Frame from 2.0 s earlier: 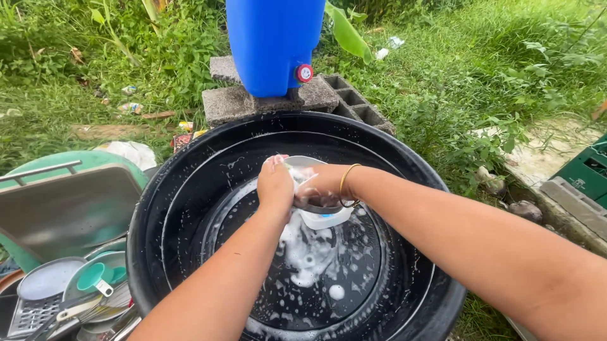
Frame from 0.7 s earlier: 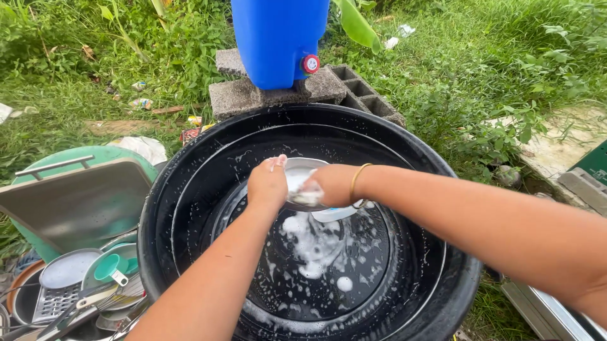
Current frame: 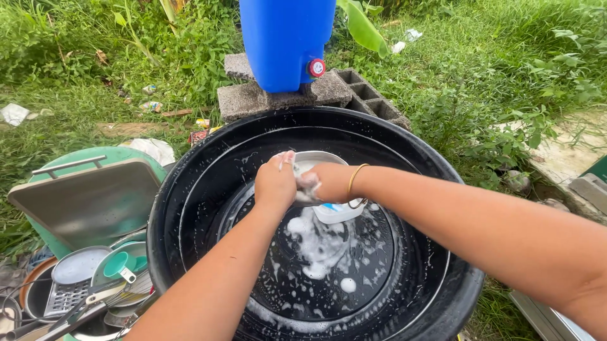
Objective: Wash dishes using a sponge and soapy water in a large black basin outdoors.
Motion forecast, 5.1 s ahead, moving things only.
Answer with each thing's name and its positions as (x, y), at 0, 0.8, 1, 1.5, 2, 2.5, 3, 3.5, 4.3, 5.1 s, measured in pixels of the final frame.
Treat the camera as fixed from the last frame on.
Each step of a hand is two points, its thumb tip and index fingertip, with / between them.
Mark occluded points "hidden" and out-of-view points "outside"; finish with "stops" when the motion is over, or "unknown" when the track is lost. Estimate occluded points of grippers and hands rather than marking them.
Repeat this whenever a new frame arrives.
small round metal pan: (315, 173) (307, 164) (308, 162) (320, 185) (306, 175) (310, 169) (304, 178) (326, 148) (318, 198) (291, 145)
yellow-green sponge: (305, 186) (314, 152) (301, 165) (328, 139) (310, 138) (312, 154) (305, 159) (340, 173) (327, 165) (305, 166)
left hand: (289, 153)/(287, 154) (281, 144)/(281, 147) (278, 147)/(276, 150) (314, 216)/(300, 197) (323, 179)/(322, 158) (327, 183)/(329, 157) (330, 191)/(329, 165) (335, 183)/(321, 146) (318, 195)/(316, 174) (291, 139)/(285, 133)
right hand: (312, 192)/(301, 192) (326, 181)/(312, 177) (321, 191)/(309, 180) (342, 151)/(340, 147) (302, 170)/(293, 153) (303, 149)/(302, 147) (306, 160)/(298, 159) (322, 142)/(305, 149) (321, 140)/(315, 143) (315, 156)/(309, 138)

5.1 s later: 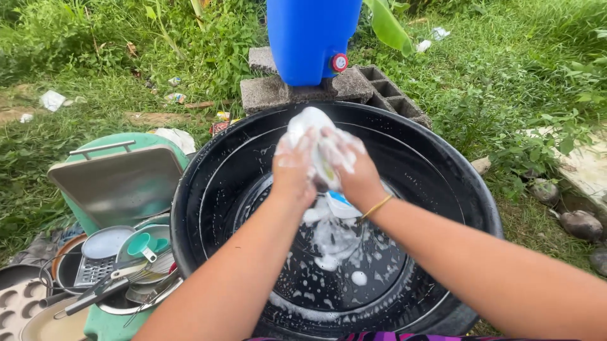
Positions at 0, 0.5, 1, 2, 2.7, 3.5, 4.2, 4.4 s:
small round metal pan: (313, 142) (336, 162) (342, 162) stops
yellow-green sponge: (327, 163) (362, 253) (356, 228) (297, 219) (302, 221) (316, 258) (427, 268) (421, 262)
teal measuring cup with metal handle: (139, 244) (139, 244) (139, 244) (139, 244) (147, 252) (101, 181) (347, 249) (346, 262)
metal wire whisk: (156, 265) (156, 265) (156, 265) (156, 265) (163, 266) (126, 199) (344, 286) (331, 299)
white plastic rice paddle: (132, 271) (132, 271) (132, 271) hidden (149, 274) (119, 211) (338, 287) (334, 299)
left hand: (315, 136)/(309, 130) (352, 172)/(346, 159) (310, 204)/(310, 197) (161, 252)/(138, 252) (148, 281)/(145, 258) (112, 227)/(95, 204) (318, 280)/(332, 252) (321, 269)/(333, 257)
right hand: (338, 153)/(332, 136) (352, 236)/(345, 228) (343, 229)/(344, 218) (295, 234)/(293, 221) (298, 241)/(297, 222) (317, 272)/(314, 258) (419, 265)/(408, 255) (415, 256)/(401, 247)

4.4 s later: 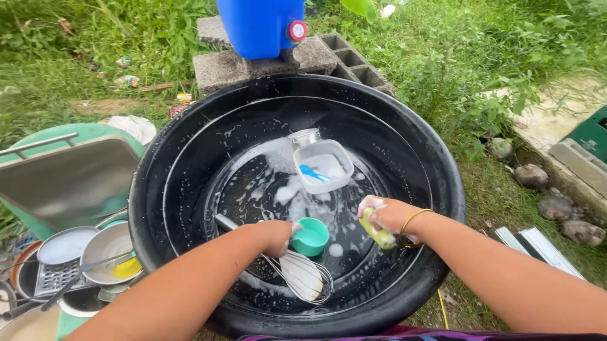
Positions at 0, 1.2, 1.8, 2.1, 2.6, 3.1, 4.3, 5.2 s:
yellow-green sponge: (377, 229) (303, 157) (294, 41) (290, 26) (318, 22) (293, 61) (289, 55) (313, 185)
teal measuring cup with metal handle: (309, 236) (290, 164) (292, 74) (292, 70) (292, 70) (273, 85) (276, 98) (284, 150)
left hand: (284, 245)/(297, 232) (290, 177)/(289, 179) (288, 77)/(295, 82) (285, 75)/(293, 81) (288, 79)/(296, 84) (271, 92)/(278, 99) (273, 108)/(274, 113) (277, 190)/(274, 181)
right hand: (371, 224)/(358, 216) (295, 142)/(294, 147) (281, 20)/(301, 14) (285, 22)/outside (308, 28)/(306, 24) (303, 45)/(286, 46) (288, 29)/(309, 21) (325, 160)/(307, 162)

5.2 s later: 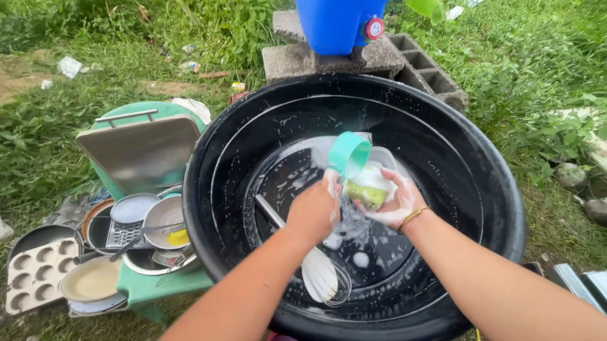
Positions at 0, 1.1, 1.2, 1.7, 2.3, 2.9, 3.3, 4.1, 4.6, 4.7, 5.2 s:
yellow-green sponge: (367, 191) (380, 167) (384, 165) (380, 162) (366, 165) (374, 183) (376, 183) (381, 175) (369, 175) (374, 173) (376, 189)
teal measuring cup with metal handle: (348, 154) (369, 158) (373, 158) (368, 156) (354, 161) (361, 182) (363, 168) (369, 166) (358, 166) (361, 167) (354, 171)
left hand: (337, 192)/(335, 183) (360, 171)/(357, 172) (362, 172)/(359, 173) (354, 169)/(352, 172) (332, 156)/(336, 161) (361, 150)/(375, 159) (359, 141)/(369, 147) (360, 139)/(380, 148) (347, 139)/(374, 155) (352, 139)/(378, 162) (351, 152)/(368, 157)
right hand: (383, 168)/(363, 168) (384, 187)/(383, 176) (390, 183)/(381, 177) (389, 177)/(388, 174) (373, 184)/(370, 179) (384, 205)/(375, 196) (382, 199)/(375, 188) (382, 198)/(371, 184) (381, 193)/(363, 184) (381, 192)/(370, 185) (362, 200)/(365, 185)

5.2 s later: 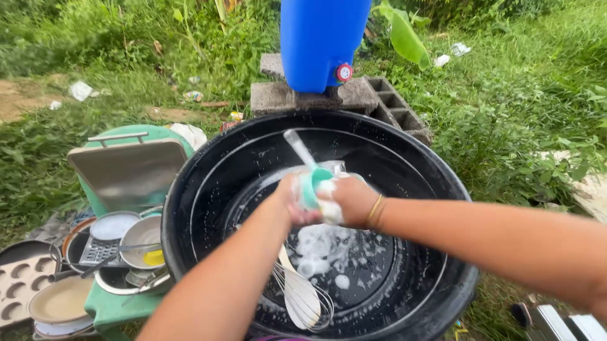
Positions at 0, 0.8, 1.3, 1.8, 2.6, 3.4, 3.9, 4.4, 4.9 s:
yellow-green sponge: (329, 204) (336, 154) (336, 146) (344, 173) (344, 175) (361, 161) (336, 172) (361, 154) (328, 134)
teal measuring cup with metal handle: (315, 188) (322, 140) (331, 163) (342, 198) (342, 207) (366, 186) (336, 191) (342, 150) (308, 124)
left hand: (314, 171)/(328, 175) (342, 168)/(327, 155) (350, 177)/(334, 161) (354, 189)/(357, 181) (354, 200)/(360, 194) (351, 217)/(366, 208) (348, 186)/(350, 177) (346, 155)/(351, 138) (303, 105)/(307, 121)
right hand: (315, 213)/(320, 200) (317, 159)/(317, 139) (328, 143)/(317, 144) (332, 160)/(330, 165) (335, 175)/(328, 177) (341, 163)/(328, 176) (327, 162)/(318, 163) (348, 121)/(334, 130) (329, 114)/(328, 121)

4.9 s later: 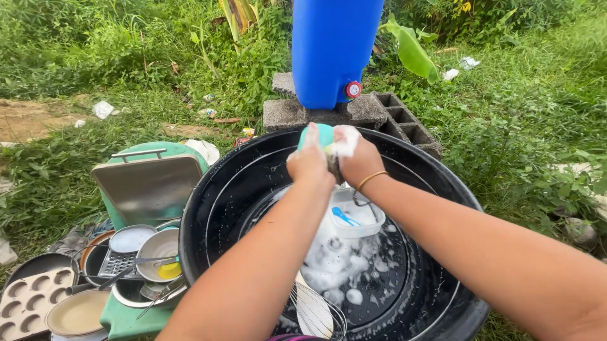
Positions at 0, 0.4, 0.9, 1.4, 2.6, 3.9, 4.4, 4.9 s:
yellow-green sponge: (338, 149) (349, 179) (380, 251) (403, 232) (376, 178) (367, 174) (348, 172) (364, 157)
teal measuring cup with metal handle: (318, 139) (342, 141) (321, 201) (374, 191) (341, 211) stops
white plastic rice paddle: (313, 310) (313, 310) (313, 310) (311, 315) (316, 191) (344, 183) (326, 188) (320, 152)
left hand: (313, 122)/(317, 136) (338, 122)/(331, 127) (307, 186)/(312, 191) (320, 294)/(303, 281) (310, 165)/(318, 141) (326, 199)/(323, 203) (305, 201)/(305, 205) (329, 167)/(342, 195)
right hand: (338, 129)/(338, 136) (354, 157)/(354, 165) (354, 226)/(356, 229) (396, 213)/(388, 214) (372, 157)/(365, 170) (360, 175)/(364, 171) (348, 177)/(344, 174) (392, 140)/(369, 142)

